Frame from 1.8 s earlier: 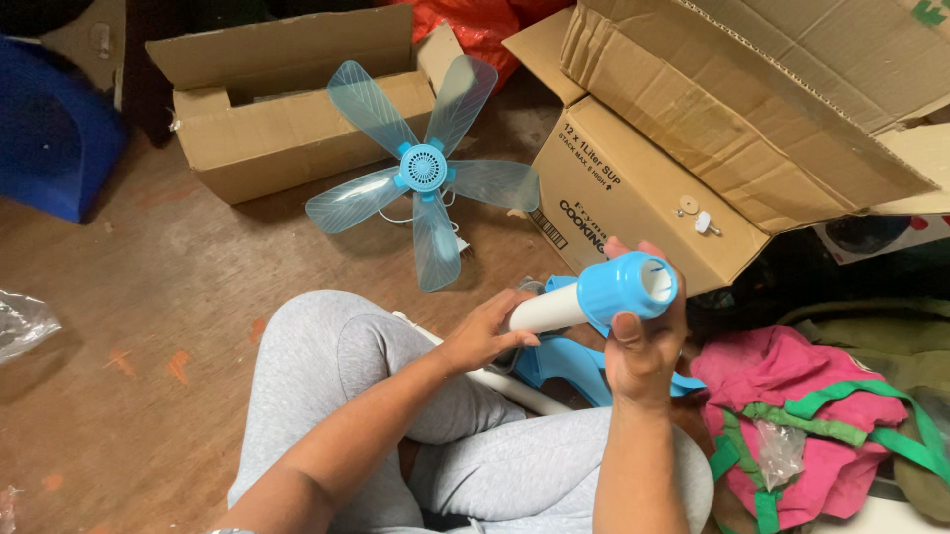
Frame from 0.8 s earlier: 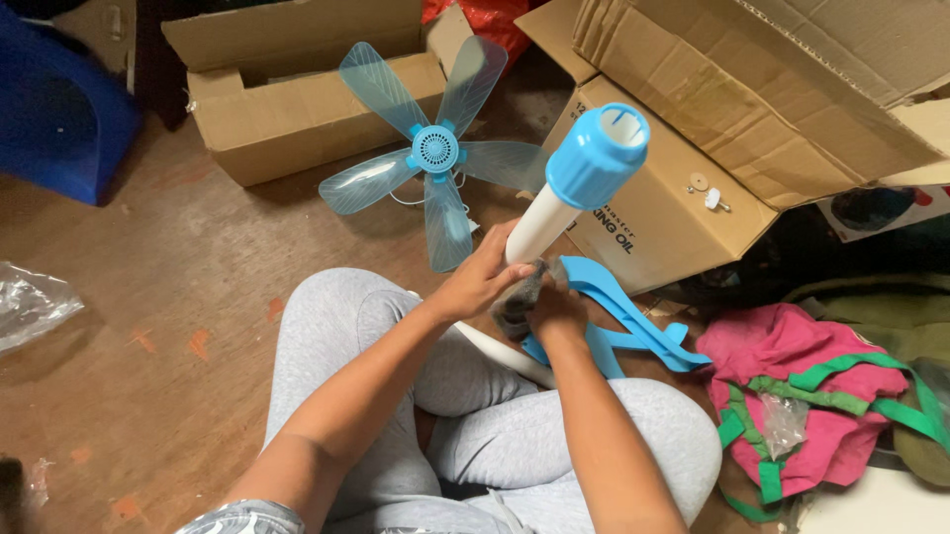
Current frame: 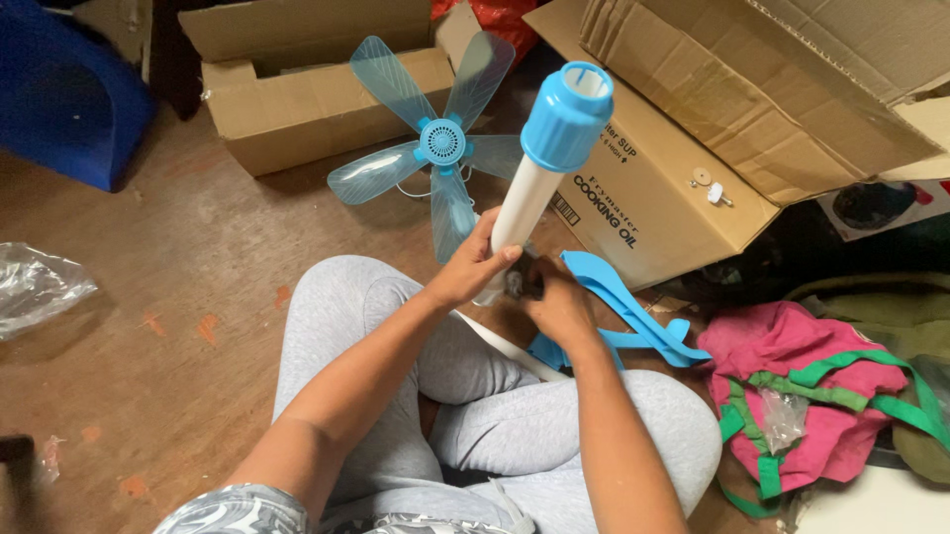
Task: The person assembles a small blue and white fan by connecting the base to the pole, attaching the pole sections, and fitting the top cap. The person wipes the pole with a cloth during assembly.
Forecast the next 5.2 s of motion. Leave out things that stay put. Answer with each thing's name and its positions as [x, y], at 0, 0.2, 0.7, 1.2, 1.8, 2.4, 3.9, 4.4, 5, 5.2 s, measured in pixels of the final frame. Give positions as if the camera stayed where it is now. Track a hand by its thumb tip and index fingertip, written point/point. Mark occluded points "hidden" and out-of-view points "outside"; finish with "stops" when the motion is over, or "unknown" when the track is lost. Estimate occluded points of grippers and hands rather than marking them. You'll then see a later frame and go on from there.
white fan pole with blue collar: [534, 185] [532, 191] [531, 191] [525, 193] [497, 194] [471, 205] [422, 192] [434, 194] [452, 210] [423, 197]
gray cloth: [520, 276] [596, 330] [645, 357] stops
curved blue fan leg: [626, 306] [626, 306] [622, 295] [623, 294] [619, 307] [615, 306] [621, 297] [617, 294] [615, 289] [623, 294]
left hand: [517, 249]/[517, 209] [517, 251]/[516, 207] [524, 265]/[508, 219] [517, 257]/[511, 214] [514, 247]/[500, 211] [517, 253]/[501, 221] [506, 241]/[498, 219] [511, 247]/[505, 225] [514, 252]/[509, 227] [504, 243]/[494, 214]
right hand: [523, 299]/[538, 285] [606, 312]/[610, 310] [605, 260]/[584, 269] [596, 284]/[593, 282] [610, 280]/[568, 274] [591, 276]/[549, 276] [611, 272]/[559, 260] [606, 275]/[559, 264] [608, 270]/[557, 261] [613, 273]/[568, 260]

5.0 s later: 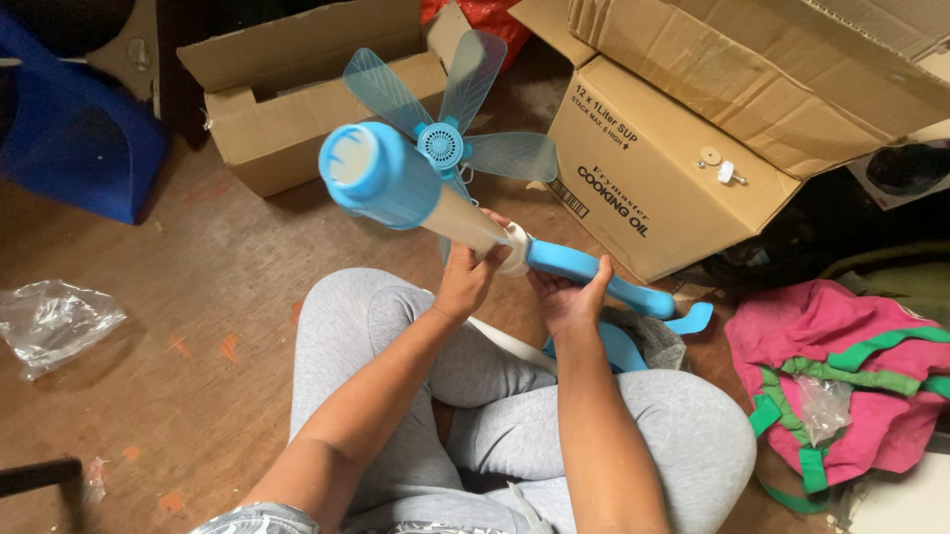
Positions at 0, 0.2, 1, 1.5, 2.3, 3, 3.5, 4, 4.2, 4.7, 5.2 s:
white fan pole with blue collar: [441, 211] [410, 201] [409, 215] [412, 205] [415, 211] [429, 230] [442, 230] [436, 222] [440, 216] [466, 184] [510, 173]
curved blue fan leg: [601, 276] [611, 281] [627, 280] [626, 280] [626, 287] [623, 280] [622, 277] [628, 269] [628, 271] [599, 275] [568, 266]
curved blue fan leg: [619, 349] [619, 349] [619, 349] [619, 349] [619, 349] [619, 349] [619, 349] [619, 349] [619, 349] [619, 349] [606, 325]
left hand: [507, 247]/[500, 224] [495, 239]/[483, 211] [502, 245]/[494, 221] [505, 247]/[494, 222] [505, 256]/[490, 227] [516, 274]/[508, 241] [519, 284]/[518, 243] [516, 282]/[519, 243] [516, 288]/[522, 241] [523, 284]/[528, 254] [530, 279]/[520, 247]
right hand: [611, 259]/[559, 254] [617, 262]/[571, 253] [627, 261]/[586, 252] [629, 261]/[583, 255] [629, 268]/[578, 263] [618, 266]/[579, 261] [591, 262]/[561, 256] [538, 271]/[545, 266] [540, 270]/[546, 265] [642, 315]/[653, 327] [605, 312]/[598, 316]

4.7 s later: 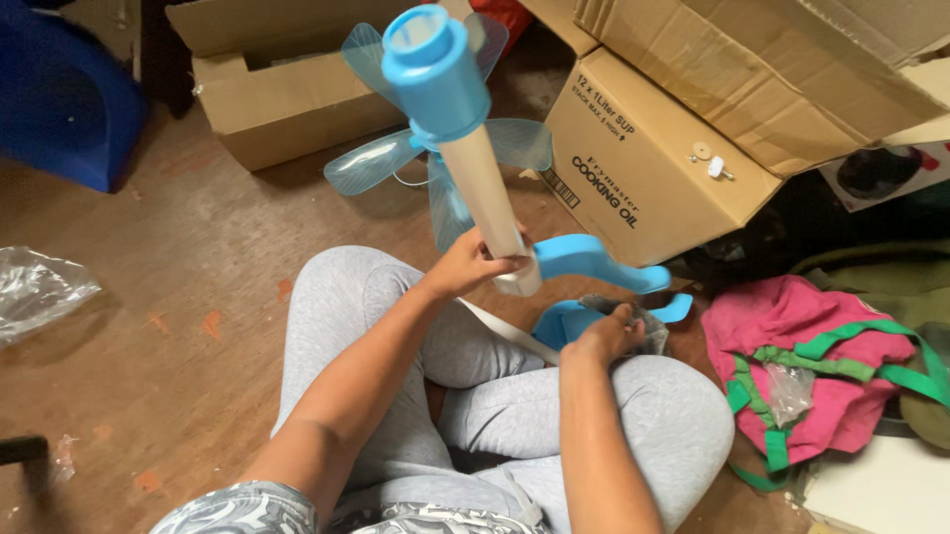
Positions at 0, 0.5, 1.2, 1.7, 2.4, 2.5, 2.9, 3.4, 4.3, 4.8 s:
white fan pole with blue collar: [469, 163] [515, 154] [490, 105] [418, 95] [389, 110] [393, 116] [387, 123] [398, 127] [363, 145] [361, 163]
curved blue fan leg: [597, 261] [567, 251] [513, 205] [510, 202] [503, 196] [502, 194] [507, 190] [509, 191] stops
curved blue fan leg: [572, 320] [595, 312] [562, 282] [629, 274] [646, 308] [647, 308] [638, 300] [635, 300] [631, 294] [627, 294]
left hand: [521, 267]/[527, 237] [529, 262]/[521, 229] [512, 228]/[484, 199] [492, 209]/[472, 195] [494, 215]/[483, 199] [495, 219]/[475, 202] [502, 223]/[479, 200] [507, 232]/[494, 207] [509, 237]/[496, 217] [511, 243]/[505, 230]
right hand: [631, 304]/[640, 316] [593, 300]/[586, 304] [547, 296]/[548, 293] [559, 292]/[559, 282] [589, 300]/[582, 277] [591, 301]/[580, 278] [624, 291]/[579, 269] [625, 286]/[576, 269] stops

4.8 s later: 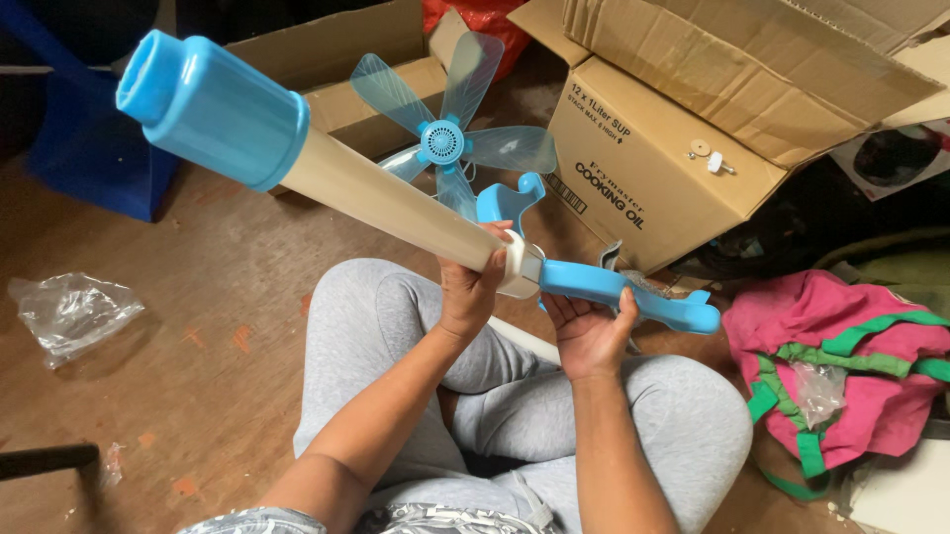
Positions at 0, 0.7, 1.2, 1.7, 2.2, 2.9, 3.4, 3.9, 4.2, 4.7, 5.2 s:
white fan pole with blue collar: [356, 185] [348, 201] [351, 218] [393, 254] [418, 264] [329, 225] [342, 244] [324, 238] [365, 272] [378, 255] [557, 350]
left hand: [503, 250]/[498, 239] [503, 256]/[503, 249] [507, 265]/[504, 254] [526, 284]/[515, 271] [530, 282]/[520, 271] [513, 266]/[510, 251] [525, 272]/[517, 259] [519, 272]/[511, 255] [526, 281]/[510, 263] [524, 278]/[511, 262] [577, 298]/[546, 276]
right hand: [633, 289]/[575, 274] [639, 294]/[590, 272] [638, 295]/[587, 277] [635, 294]/[581, 281] [638, 291]/[585, 275] [646, 295]/[600, 276] [645, 294]/[591, 273] [650, 299]/[590, 275] [638, 296]/[586, 275] [634, 294]/[585, 276] [596, 302]/[574, 273]

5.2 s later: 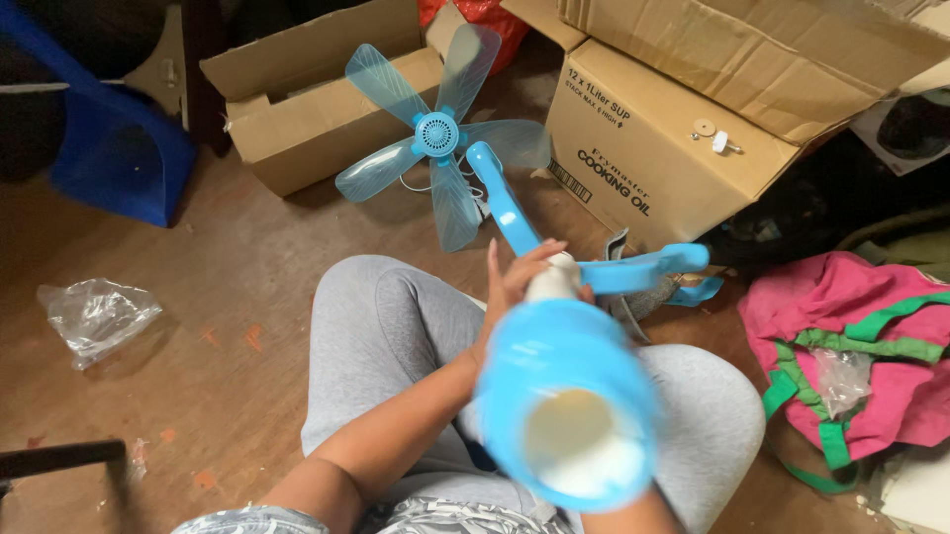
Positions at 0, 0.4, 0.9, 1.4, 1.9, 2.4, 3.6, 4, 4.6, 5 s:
white fan pole with blue collar: [561, 341] [541, 232] [468, 258] [413, 144] [381, 98] [373, 93] [259, 158] [220, 236] [263, 220] [266, 222]
curved blue fan leg: [502, 200] [497, 208] [491, 218] [465, 222] [434, 226] [396, 232] [508, 295] [500, 301] [515, 308] [519, 309]
curved blue fan leg: [638, 271] [654, 278] [664, 252] [614, 247] [571, 177] [579, 160] [527, 118] [473, 125] [496, 136] [504, 137]
curved blue fan leg: [690, 294] [690, 294] [690, 294] [690, 294] [577, 276] hidden [670, 316] [649, 302] [649, 257] [668, 245]
left hand: [580, 288]/[547, 265] [564, 297]/[570, 248] [557, 317]/[581, 228] [533, 302]/[544, 253] [516, 268]/[514, 205] [528, 258]/[512, 197] [515, 221]/[504, 175] [480, 218]/[469, 184] [507, 221]/[488, 190] [513, 226]/[493, 194]
right hand: [600, 291]/[578, 263] [574, 293]/[598, 267] [575, 294]/[593, 261] [607, 264]/[594, 259] [577, 280]/[572, 283] [583, 259]/[571, 251] [673, 322]/[650, 280] [666, 311]/[636, 271] [615, 254]/[637, 217] [626, 252]/[643, 216]

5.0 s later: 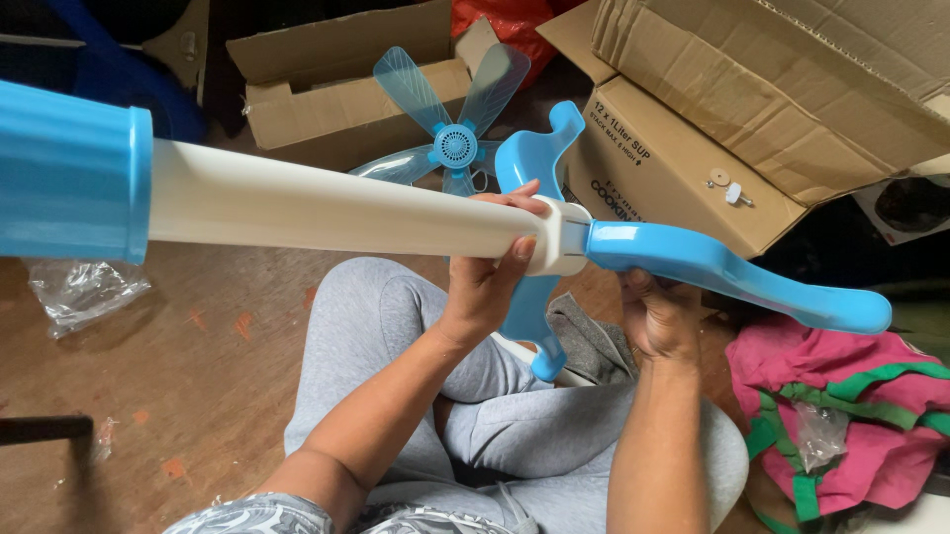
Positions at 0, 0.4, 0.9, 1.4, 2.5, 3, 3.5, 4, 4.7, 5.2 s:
white fan pole with blue collar: [297, 208] [325, 183] [385, 181] [407, 173] [440, 158] [515, 157] [419, 160] [387, 230] [398, 251] [353, 270]
curved blue fan leg: [531, 319] [541, 317] [542, 329] [536, 330] [533, 329] [527, 331] [542, 329] [545, 336] [542, 335] [566, 328]
curved blue fan leg: [536, 153] [559, 146] [576, 138] [582, 137] [603, 131] [616, 125] [605, 135] [601, 149] [607, 149] [612, 154]
curved blue fan leg: [727, 273] [753, 280] [752, 284] [764, 294] [784, 307] [785, 307] [822, 320] [818, 315] [806, 307] [795, 292]
left hand: [534, 238]/[518, 206] [560, 238]/[544, 200] [592, 241]/[588, 221] [601, 244]/[594, 226] [613, 245]/[614, 226] [631, 252]/[633, 236] [611, 247]/[609, 228] [599, 263]/[598, 229] [607, 272]/[599, 246] [587, 283]/[574, 237]
right hand: [634, 275]/[653, 242] [651, 278]/[670, 247] [655, 278]/[678, 249] [655, 281]/[682, 246] [656, 283]/[686, 250] [666, 283]/[697, 251] [674, 292]/[700, 258] [661, 292]/[694, 261] stops

